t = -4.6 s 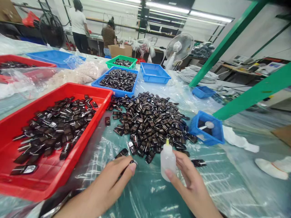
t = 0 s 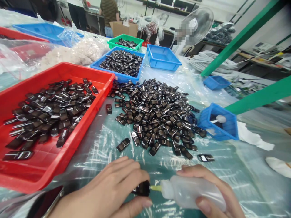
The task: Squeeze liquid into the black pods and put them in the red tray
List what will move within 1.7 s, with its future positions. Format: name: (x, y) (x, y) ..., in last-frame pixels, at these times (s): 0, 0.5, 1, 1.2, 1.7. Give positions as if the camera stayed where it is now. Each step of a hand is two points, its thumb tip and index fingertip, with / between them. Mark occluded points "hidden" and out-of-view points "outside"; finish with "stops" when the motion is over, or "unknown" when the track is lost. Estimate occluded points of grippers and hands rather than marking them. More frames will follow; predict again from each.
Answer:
translucent squeeze bottle with yellow nozzle: hidden (190, 166) (170, 153) (170, 153) hidden
black pod: (142, 189) (128, 156) (122, 144) (126, 145) (132, 161)
left hand: (152, 201)/(149, 185) (131, 159)/(138, 153) (122, 147)/(129, 141) (123, 151)/(130, 140) (132, 165)/(141, 155)

